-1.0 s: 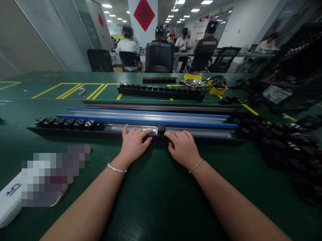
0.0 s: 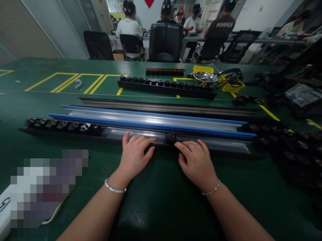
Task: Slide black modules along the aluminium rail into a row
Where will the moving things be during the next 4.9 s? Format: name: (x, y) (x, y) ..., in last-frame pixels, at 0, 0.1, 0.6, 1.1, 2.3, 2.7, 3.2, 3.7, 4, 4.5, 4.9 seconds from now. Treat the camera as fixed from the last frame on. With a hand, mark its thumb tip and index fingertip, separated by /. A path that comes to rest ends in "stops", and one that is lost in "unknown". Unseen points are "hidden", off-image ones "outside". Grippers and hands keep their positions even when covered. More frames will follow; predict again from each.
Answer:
black socket module: (171, 137) (171, 137) (173, 137) (174, 138) (180, 139) (181, 138) (184, 139) (186, 139) (187, 140) (189, 139) (189, 139)
right hand: (182, 153)/(174, 145) (182, 153)/(174, 145) (182, 152)/(176, 145) (184, 151)/(177, 145) (189, 152)/(183, 146) (191, 153)/(184, 145) (193, 153)/(187, 146) (195, 153)/(188, 146) (198, 153)/(190, 146) (199, 153)/(192, 146) (200, 154)/(192, 146)

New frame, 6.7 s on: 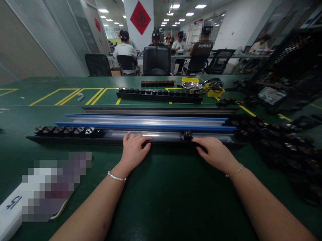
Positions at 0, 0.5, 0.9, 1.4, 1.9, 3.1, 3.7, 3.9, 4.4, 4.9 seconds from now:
black socket module: (188, 136) (190, 135) (190, 136) (191, 136) (194, 135) hidden (196, 135) (198, 135) (200, 136) (203, 136)

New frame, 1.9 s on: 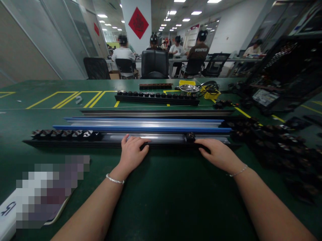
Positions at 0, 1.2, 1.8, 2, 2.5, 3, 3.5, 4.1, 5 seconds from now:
black socket module: (191, 137) hidden (193, 137) (195, 137) (197, 137) (200, 138) (203, 138) (211, 138) (215, 137)

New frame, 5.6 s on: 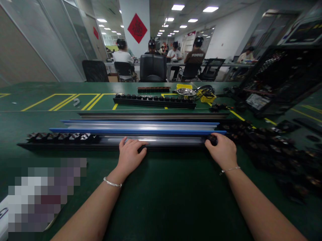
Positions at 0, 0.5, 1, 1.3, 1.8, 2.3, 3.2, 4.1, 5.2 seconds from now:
black socket module: (213, 139) (218, 139) (221, 139) (224, 139) (228, 139) (234, 139) (244, 140) (242, 139) hidden
left hand: (145, 147)/(147, 145) (145, 147)/(147, 145) (145, 148)/(147, 145) (145, 147)/(147, 145) (145, 148)/(147, 145) (145, 148)/(147, 145) (145, 148)/(147, 145) (136, 141)/(137, 136) (104, 138)/(100, 135)
right hand: (208, 140)/(211, 135) (213, 140)/(214, 135) (216, 140)/(217, 135) (218, 140)/(219, 135) (221, 140)/(224, 135) (226, 140)/(229, 135) (236, 141)/(240, 136) (238, 140)/(242, 136) (208, 139)/(204, 134)

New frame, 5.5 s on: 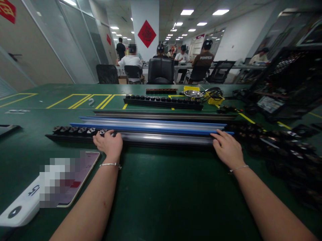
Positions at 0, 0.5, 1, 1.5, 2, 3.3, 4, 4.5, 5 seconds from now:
black socket module: (103, 133) (106, 134) (109, 133) (114, 133) (116, 133) (125, 134) (128, 134) (130, 134) (132, 134)
left hand: (118, 134)/(114, 131) (119, 135)/(117, 133) (115, 134)/(105, 130) (118, 134)/(109, 129) (121, 134)/(111, 130) (129, 135)/(122, 131) (132, 134)/(125, 131) (133, 134)/(127, 132) (135, 135)/(128, 132)

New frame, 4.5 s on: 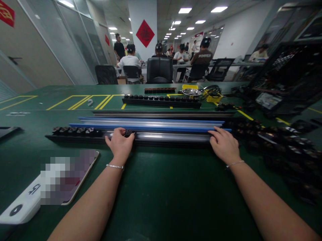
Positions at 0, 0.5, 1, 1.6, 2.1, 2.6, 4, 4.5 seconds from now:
black socket module: (128, 133) (130, 133) (132, 133) (135, 133) (138, 134) (141, 134) (145, 134) (148, 134)
left hand: (132, 133)/(125, 131) (134, 134)/(126, 131) (136, 134)/(128, 131) (138, 134)/(131, 133) (140, 135)/(133, 133) (141, 135)/(135, 133) (138, 139)/(141, 134) (141, 140)/(144, 134)

